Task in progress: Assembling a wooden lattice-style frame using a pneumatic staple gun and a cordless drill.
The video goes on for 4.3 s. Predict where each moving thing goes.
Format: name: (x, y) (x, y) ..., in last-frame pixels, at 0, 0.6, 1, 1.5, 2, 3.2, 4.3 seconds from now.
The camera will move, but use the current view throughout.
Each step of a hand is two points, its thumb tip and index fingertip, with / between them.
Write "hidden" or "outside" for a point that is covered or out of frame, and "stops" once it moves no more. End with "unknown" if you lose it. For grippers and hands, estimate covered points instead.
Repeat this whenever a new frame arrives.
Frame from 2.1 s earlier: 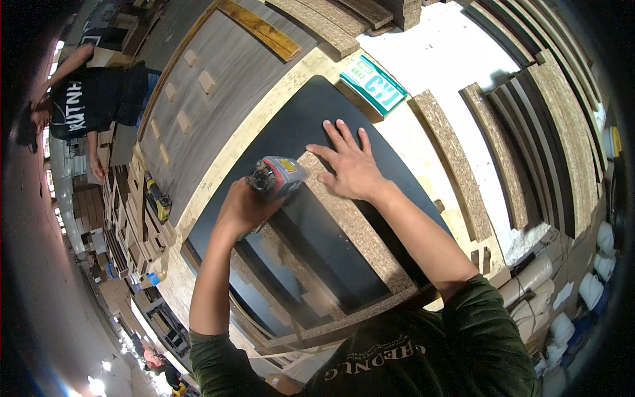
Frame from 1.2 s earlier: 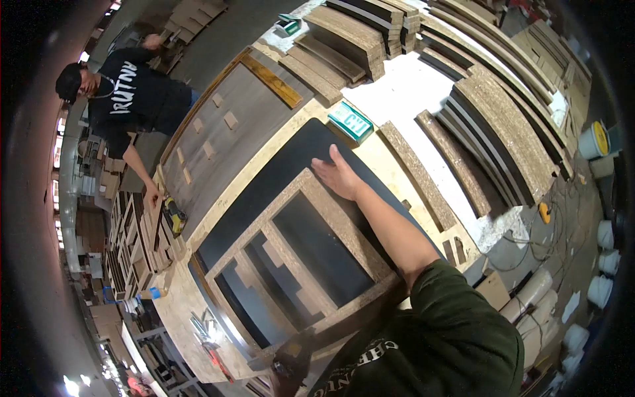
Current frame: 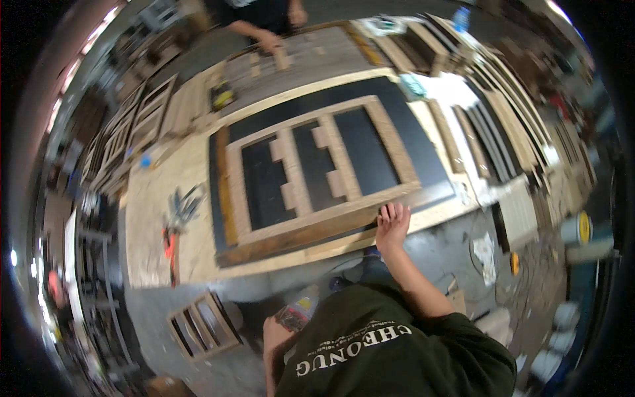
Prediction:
grey pneumatic staple gun: (296, 313) (246, 321) (197, 244) stops
left hand: (308, 324)/(296, 315) (261, 323)/(259, 323) (208, 251)/(194, 245) (246, 201)/(230, 192) (247, 201)/(230, 191) (252, 204)/(235, 192) (251, 205)/(236, 194)
right hand: (406, 207)/(395, 201) (301, 245)/(313, 244) (403, 159)/(408, 150) (321, 125)/(321, 118) (335, 125)/(339, 111) (336, 107)/(339, 105) (245, 91)/(247, 87)

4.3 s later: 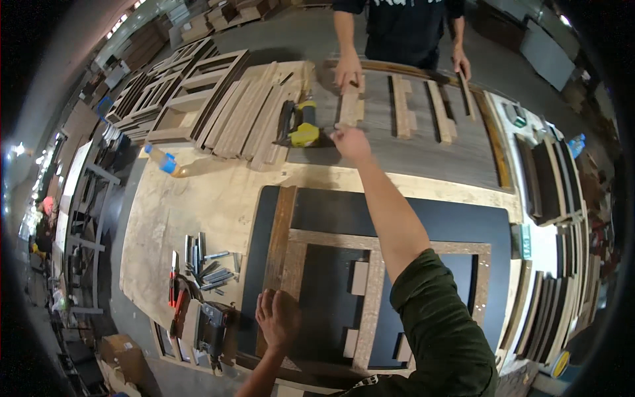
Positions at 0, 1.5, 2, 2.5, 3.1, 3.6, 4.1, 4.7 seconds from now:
wooden lattice frame: (385, 303) (387, 305) (433, 275) (467, 213) (425, 290) (399, 310) (393, 301) (377, 286)
left hand: (293, 309)/(278, 293) (296, 300)/(276, 283) (272, 266)/(243, 253) (264, 213)/(220, 188) (272, 267)/(251, 241) (297, 295)/(275, 276) (284, 303)/(268, 286) (280, 309)/(262, 297)
right hand: (333, 137)/(337, 130) (463, 313)/(483, 303) (509, 283)/(528, 274) (522, 252)/(539, 246) (499, 303)/(521, 282) (466, 315)/(486, 298) (464, 304)/(485, 288) (478, 294)/(506, 280)

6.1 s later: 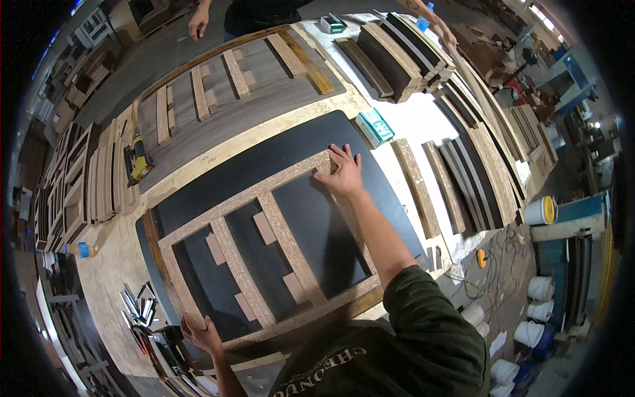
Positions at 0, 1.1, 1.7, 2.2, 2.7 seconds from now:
grey pneumatic staple gun: (171, 348) (171, 348) (194, 328) (199, 337) (209, 344)
wooden lattice frame: (263, 250) (242, 282) stops
left hand: (205, 321)/(184, 315) (187, 327)/(175, 329) (204, 365)/(186, 356) (197, 361)/(185, 358) (198, 363)/(190, 363)
right hand: (317, 178)/(331, 151) (361, 178)/(355, 160) (196, 351)/(198, 347) (194, 359)/(201, 361) (200, 361)/(204, 361)

